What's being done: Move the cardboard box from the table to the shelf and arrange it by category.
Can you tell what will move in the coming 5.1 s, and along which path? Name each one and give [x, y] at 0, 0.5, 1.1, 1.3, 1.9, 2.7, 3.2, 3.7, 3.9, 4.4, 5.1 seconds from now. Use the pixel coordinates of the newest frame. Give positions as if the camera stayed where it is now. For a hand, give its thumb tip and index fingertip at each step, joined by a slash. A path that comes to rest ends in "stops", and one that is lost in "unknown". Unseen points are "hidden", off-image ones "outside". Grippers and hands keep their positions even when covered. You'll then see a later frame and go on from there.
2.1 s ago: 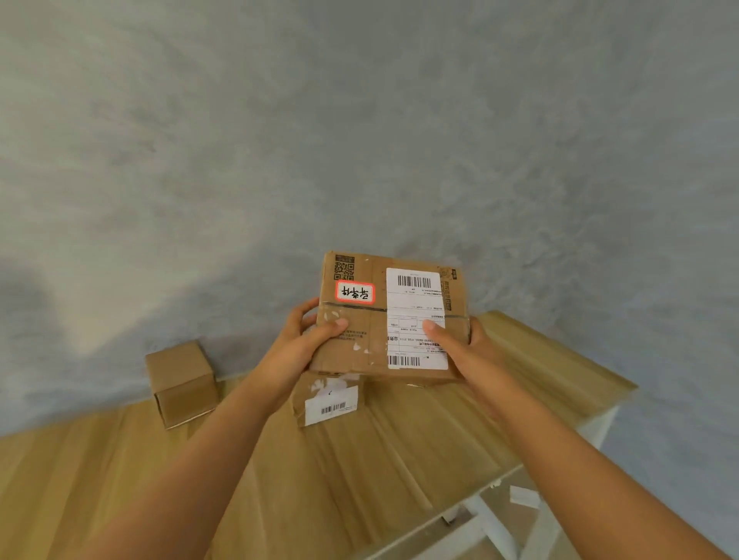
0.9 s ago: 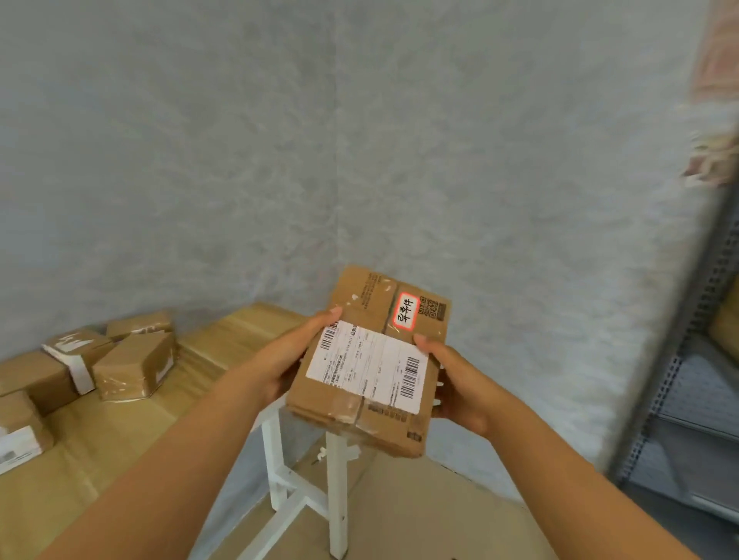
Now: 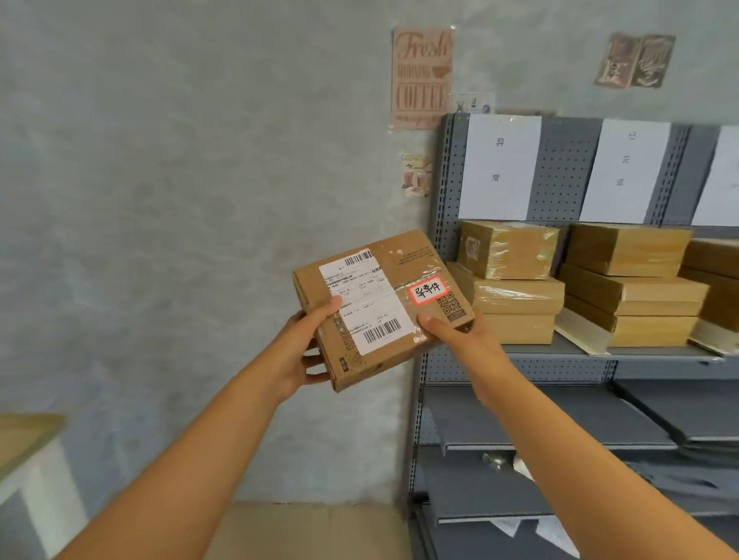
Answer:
large flat cardboard box with shipping label, QR code and black logo: [382, 307] [509, 256] [522, 175] [528, 178] [515, 207] [539, 204] hidden hidden hidden hidden hidden
left hand: [342, 302]/[338, 310] [476, 262]/[440, 255] [489, 180]/[475, 170] [512, 177]/[491, 170] [491, 184]/[489, 196] [460, 230]/[443, 215] [327, 297]/[304, 273] outside outside unknown
right hand: [418, 315]/[441, 306] [539, 268]/[553, 251] [548, 178]/[560, 173] [555, 173]/[564, 173] [538, 185]/[544, 194] [492, 224]/[490, 199] [375, 297]/[359, 262] [94, 420]/[59, 372] outside outside unknown

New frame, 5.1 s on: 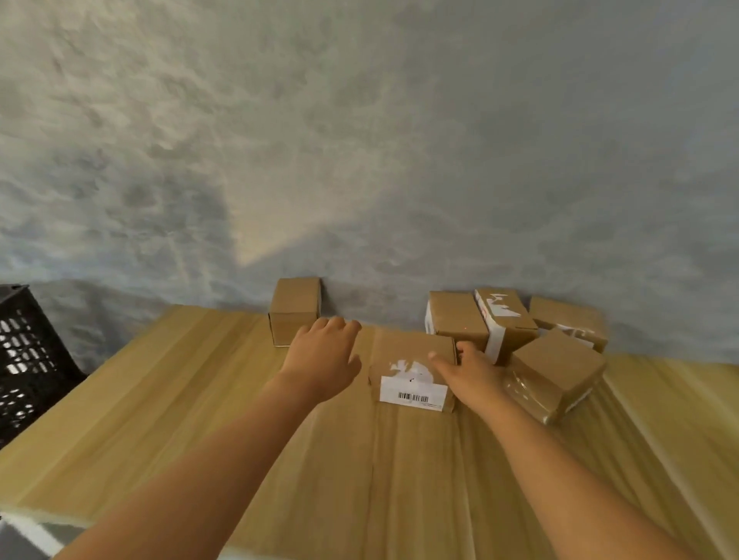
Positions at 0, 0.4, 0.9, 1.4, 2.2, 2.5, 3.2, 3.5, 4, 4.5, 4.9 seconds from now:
small cardboard box with wraparound barcode label: [413, 369] [416, 370] [414, 374] [426, 344] [420, 371] [385, 364] [376, 363] [378, 364] [386, 354] [371, 370] [395, 371]
left hand: [362, 348]/[359, 318] [361, 338]/[361, 313] [364, 349]/[364, 324] [383, 315]/[393, 334] [390, 356]/[401, 372] [387, 358]/[391, 368] [355, 358]/[363, 355] [353, 364]/[369, 357] [361, 363]/[366, 363] [335, 338]/[352, 344] [353, 329]/[378, 349]
right hand: [426, 352]/[446, 352] [417, 348]/[446, 352] [415, 361]/[445, 346] [436, 337]/[456, 339] [413, 395]/[468, 363] [384, 410]/[431, 355] [398, 375]/[428, 351] [409, 373]/[404, 363] [360, 382]/[399, 367] [400, 356]/[392, 364] [427, 351]/[412, 356]

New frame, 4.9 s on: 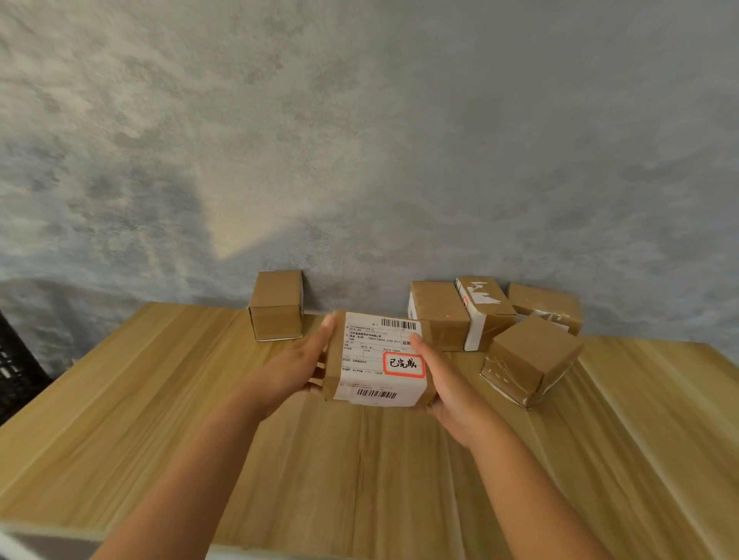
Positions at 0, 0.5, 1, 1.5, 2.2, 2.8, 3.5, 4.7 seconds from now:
small cardboard box with wraparound barcode label: [379, 359] [442, 353] [520, 456] hidden hidden hidden hidden hidden
left hand: [335, 318]/[361, 338] [367, 327]/[366, 299] [429, 375]/[438, 336] outside unknown
right hand: [410, 338]/[395, 345] [468, 330]/[467, 335] [591, 417]/[589, 420] unknown

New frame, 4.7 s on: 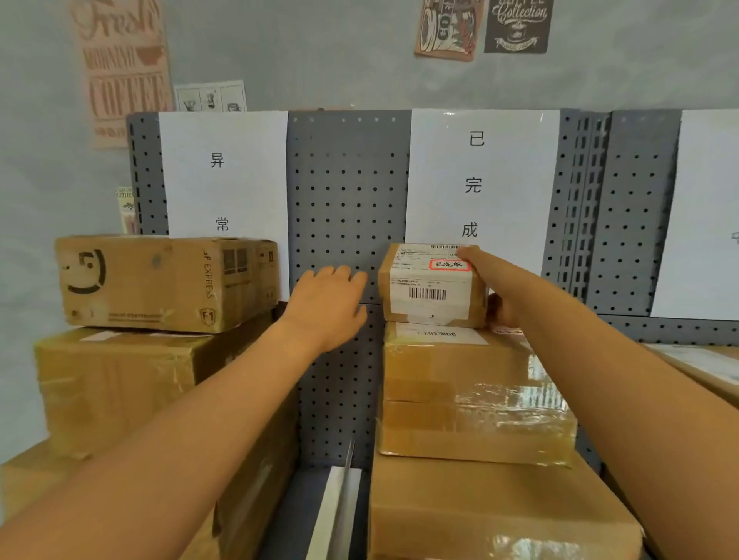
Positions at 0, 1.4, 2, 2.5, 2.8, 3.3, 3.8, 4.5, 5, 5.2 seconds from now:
right hand: [454, 252]/[452, 277] outside unknown

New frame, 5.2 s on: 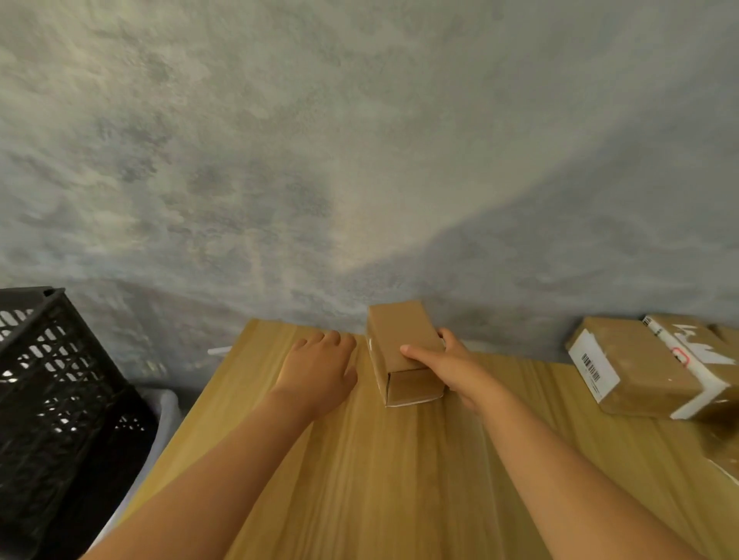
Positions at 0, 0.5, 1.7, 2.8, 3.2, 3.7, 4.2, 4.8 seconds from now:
small narrow cardboard box with white label face: [405, 351] [399, 336] [384, 327] [693, 502] hidden hidden hidden hidden
left hand: [357, 360]/[353, 340] [381, 330]/[368, 328] [377, 323]/[381, 322] [564, 414]/[573, 385] outside unknown
right hand: [400, 345]/[420, 329] [393, 341]/[427, 313] [395, 338]/[420, 305] [695, 527]/[735, 497] unknown

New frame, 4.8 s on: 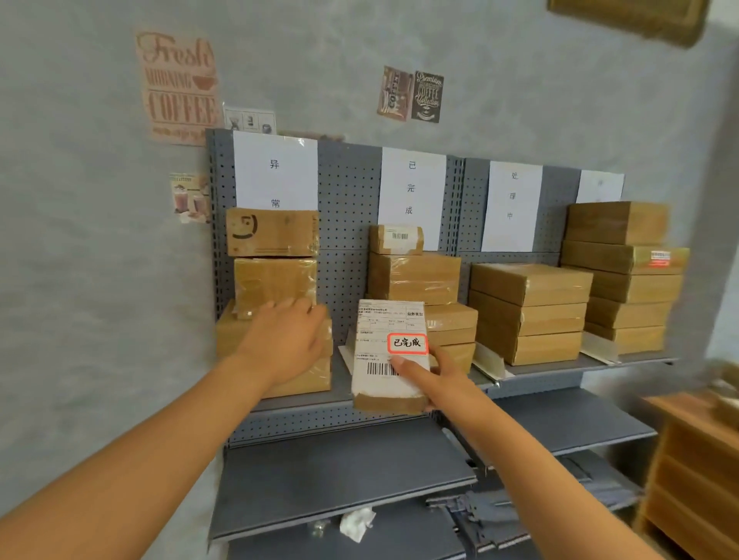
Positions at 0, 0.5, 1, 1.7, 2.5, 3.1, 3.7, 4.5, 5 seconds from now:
small narrow cardboard box with white label face: [391, 354] [455, 286] [456, 232] [435, 243] [459, 241] hidden hidden hidden hidden
left hand: [322, 330]/[325, 308] [402, 275]/[396, 258] [399, 236]/[394, 227] [394, 237]/[387, 226] [357, 280]/[342, 263] outside unknown
right hand: [394, 357]/[409, 342] [460, 283]/[459, 284] [457, 228]/[453, 234] [438, 222]/[435, 236] [376, 282]/[362, 265] [106, 417]/[57, 365] unknown

